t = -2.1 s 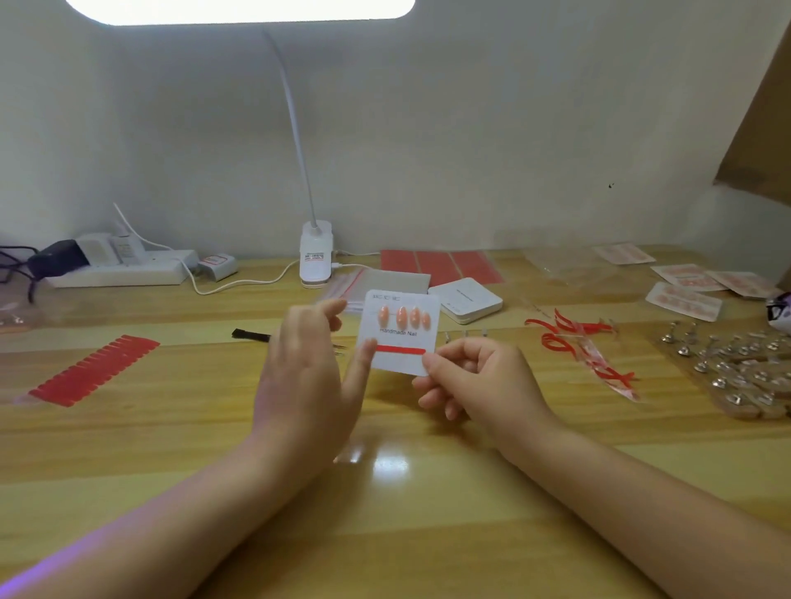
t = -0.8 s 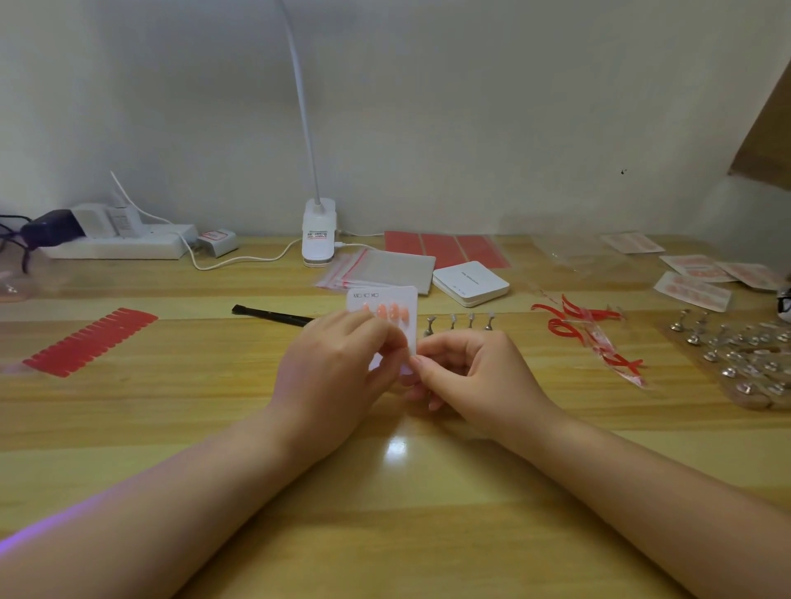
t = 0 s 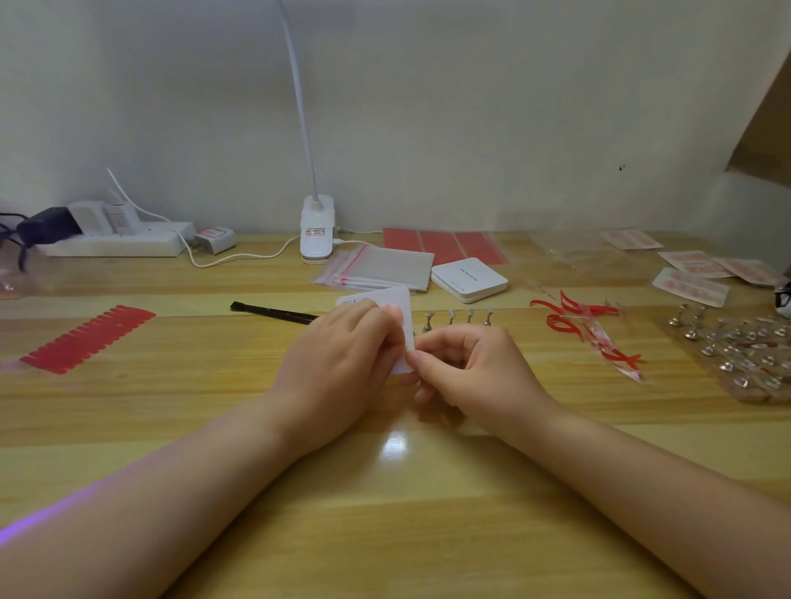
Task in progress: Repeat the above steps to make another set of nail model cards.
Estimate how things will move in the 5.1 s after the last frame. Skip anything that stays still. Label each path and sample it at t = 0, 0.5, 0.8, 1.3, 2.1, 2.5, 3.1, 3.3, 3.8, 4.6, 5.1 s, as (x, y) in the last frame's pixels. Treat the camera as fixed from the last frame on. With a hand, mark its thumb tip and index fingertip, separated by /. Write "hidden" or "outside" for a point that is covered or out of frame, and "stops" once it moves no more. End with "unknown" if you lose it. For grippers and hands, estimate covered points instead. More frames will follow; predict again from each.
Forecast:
white nail display card: (376, 330) (387, 320) (390, 319) (389, 318) (390, 313) (388, 318) (385, 322) (382, 325) (387, 316) (420, 275) (414, 284)
red tape backing strip: hidden (394, 337) (395, 337) (396, 337) (390, 334) (387, 339) (383, 346) (375, 338) (358, 319) (373, 299) (365, 297)
left hand: (399, 336)/(386, 344) (404, 347)/(404, 322) (409, 348)/(411, 338) (379, 320)/(343, 270) (383, 337)/(350, 269) (398, 338)/(403, 326) (408, 342)/(401, 335) (399, 332)/(392, 336) (338, 295)/(341, 291) (346, 294)/(347, 301) (330, 284)/(335, 296)
right hand: (406, 356)/(400, 357) (415, 342)/(411, 340) (416, 342)/(413, 342) (423, 340)/(419, 340) (416, 335)/(419, 346) (413, 338)/(419, 349) (411, 348)/(407, 349) (406, 350)/(404, 351) (416, 342)/(416, 343) (445, 306)/(442, 306) (444, 308)/(440, 309)

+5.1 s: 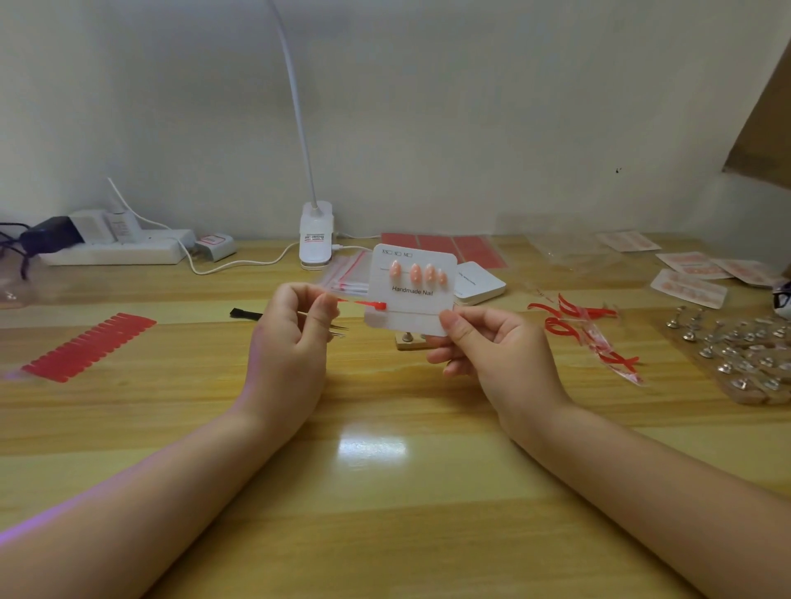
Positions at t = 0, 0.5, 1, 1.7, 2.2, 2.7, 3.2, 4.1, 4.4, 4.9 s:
white nail display card: (410, 289) (412, 292) (407, 302) (392, 346) (375, 349) (382, 397) stops
red tape backing strip: (362, 303) (318, 301) (326, 324) (360, 322) (346, 314) (355, 338) (405, 346) (582, 315) (590, 313) hidden
left hand: (328, 290)/(332, 302) (300, 291)/(311, 299) (311, 297)/(300, 294) (353, 316)/(338, 299) (332, 306)/(328, 292) (346, 325)/(344, 318) (401, 347)/(384, 332) (368, 330)/(368, 313) (367, 331)/(369, 314) (369, 315)/(374, 318)
right hand: (441, 313)/(437, 313) (443, 315)/(439, 317) (438, 321)/(435, 321) (408, 362)/(427, 320) (399, 372)/(411, 332) (395, 391)/(426, 372) (412, 349)/(410, 359) (582, 299)/(590, 319) (602, 300)/(612, 331) (519, 286)/(523, 291)

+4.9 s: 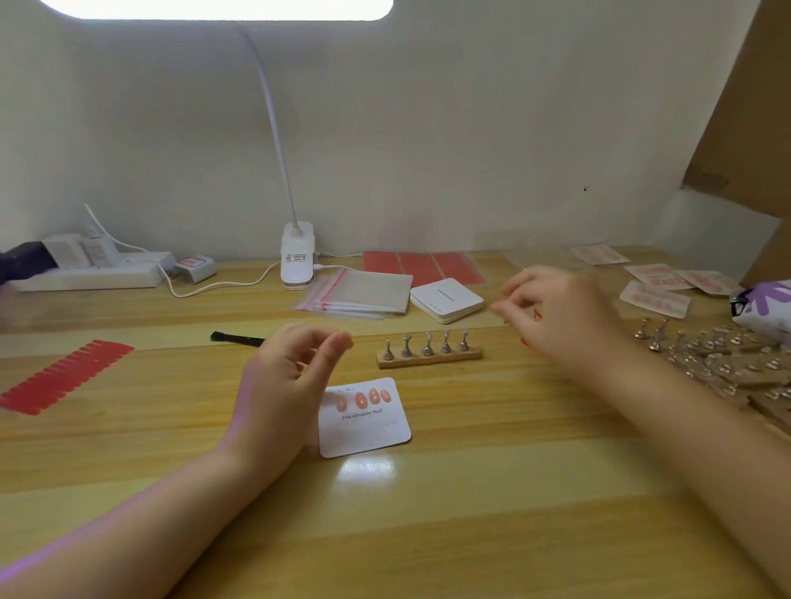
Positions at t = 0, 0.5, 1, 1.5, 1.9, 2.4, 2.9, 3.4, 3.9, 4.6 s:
white nail display card: (362, 416) (362, 416) (362, 416) (362, 416) (362, 416) (362, 416) (362, 416) (362, 416) (360, 425) (332, 346)
wooden nail stand with bare pegs: (430, 356) (428, 355) (481, 326) (632, 353) (646, 353) (639, 355) (639, 358) stops
left hand: (348, 337)/(354, 339) (318, 321)/(338, 361) (319, 327)/(337, 345) (312, 325)/(333, 339) (311, 325)/(334, 338) (310, 324)/(335, 340) (312, 322)/(334, 341) (316, 318)/(334, 343) (345, 353)/(338, 358) (298, 325)/(300, 312)
right hand: (494, 303)/(498, 307) (453, 353)/(460, 329) (494, 345)/(518, 345) (637, 375)/(677, 388) (651, 369)/(688, 389) (632, 379)/(695, 408) (557, 330)/(584, 331) (322, 371)/(347, 351) (372, 462)/(358, 371) (342, 334)/(332, 328)

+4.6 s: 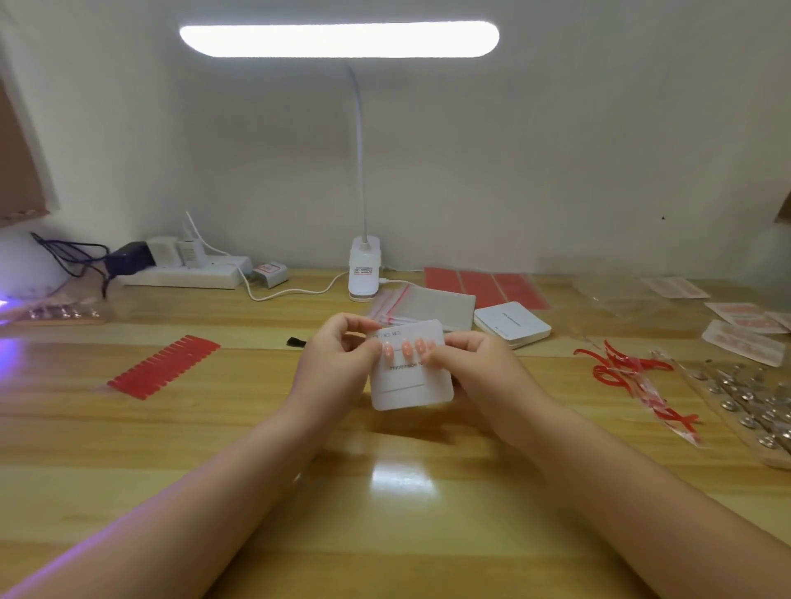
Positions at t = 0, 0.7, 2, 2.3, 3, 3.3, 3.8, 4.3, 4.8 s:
white nail display card: (409, 364) (314, 345) (320, 343) (397, 317) (476, 439) stops
wooden nail stand with pink nail tips: (56, 316) (57, 317) (130, 318) (241, 277) (447, 343) (447, 359) (465, 380) (463, 391) (469, 394)
pink artificial nail tip: hidden hidden (173, 292) (282, 254) (474, 316) (474, 335) (494, 354) (494, 348) (460, 369)
small metal nail peg: hidden hidden (174, 302) (284, 268) (474, 329) (474, 349) (493, 368) (498, 363) (467, 382)
left hand: (376, 340)/(380, 328) (40, 326)/outside (106, 331)/(84, 292) (211, 293)/(195, 244) (394, 347)/(387, 306) (394, 358)/(391, 316) (414, 374)/(411, 333) (413, 385)/(416, 339) (464, 391)/(446, 354)
right hand: (418, 353)/(409, 347) (326, 340)/(316, 335) (330, 338)/(323, 327) (404, 307)/(397, 309) (473, 432)/(492, 409) (481, 384)/(492, 355) (484, 364)/(486, 358) (495, 359)/(490, 360) (471, 379)/(461, 369)

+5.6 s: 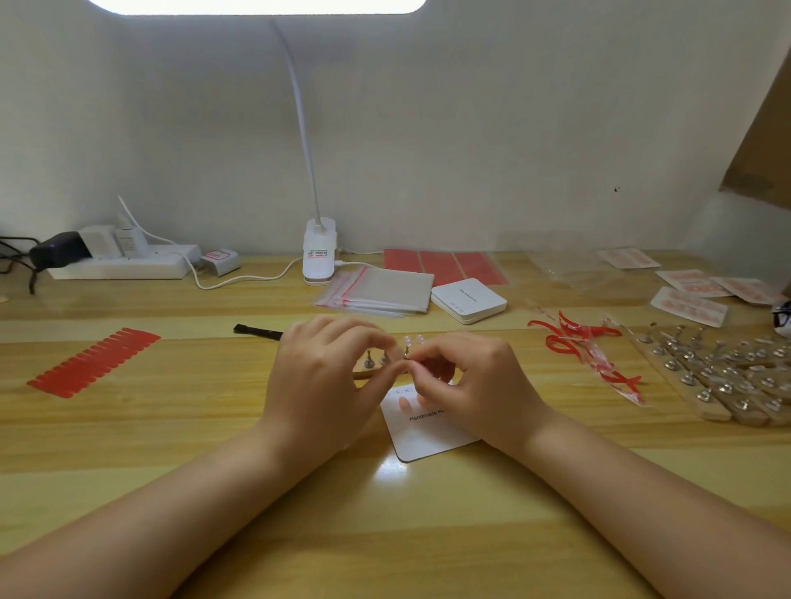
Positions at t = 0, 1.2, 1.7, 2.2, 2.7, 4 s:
white nail display card: (426, 417) (426, 417) (426, 417) (430, 424) (411, 391) (416, 335)
pink artificial nail tip: (395, 354) (381, 349) (380, 345) (378, 341) (377, 338) (392, 356)
small metal nail peg: (409, 359) (441, 346) stops
left hand: (405, 362)/(391, 350) (394, 358)/(386, 347) (391, 365)/(385, 351) (391, 361)/(389, 349) (379, 346)/(381, 333) (404, 354)/(362, 357)
right hand: (412, 363)/(410, 365) (434, 341)/(434, 347) (425, 438)/(428, 383) (439, 457)/(433, 382) (414, 431)/(427, 345) (424, 341)/(420, 324)

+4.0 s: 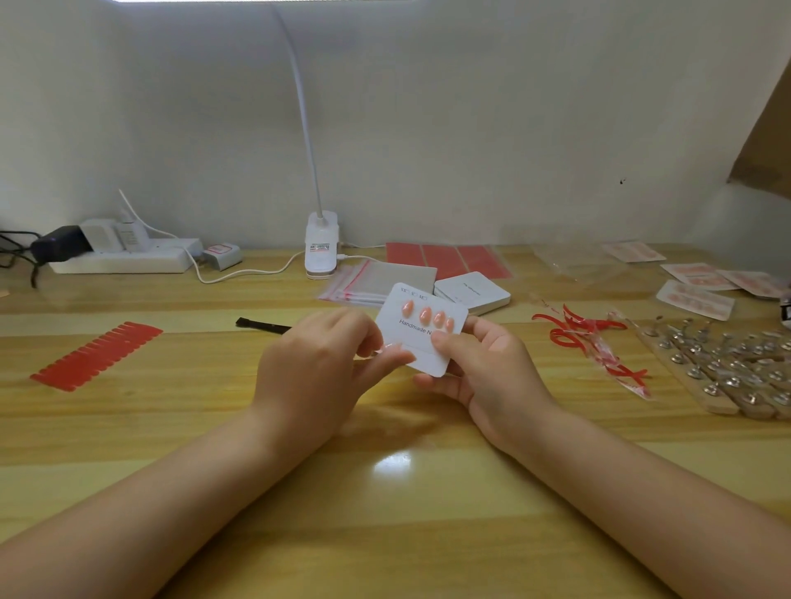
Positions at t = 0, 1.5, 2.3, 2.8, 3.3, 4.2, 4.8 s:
white nail display card: (419, 329) (429, 322) (439, 301) (447, 257) (437, 269) (436, 267) (425, 285)
pink artificial nail tip: (395, 350) (414, 366) hidden hidden (393, 282) (400, 289) (389, 304)
left hand: (408, 348)/(365, 351) (423, 376)/(391, 369) (384, 324)/(378, 323) (367, 270)/(368, 260) (388, 277)/(372, 292) (389, 268)/(384, 271) (396, 301)/(406, 318)
right hand: (428, 334)/(423, 317) (412, 366)/(421, 321) (445, 315)/(435, 297) (463, 263)/(450, 262) (449, 268)/(439, 268) (449, 269)/(439, 264) (436, 285)/(427, 281)

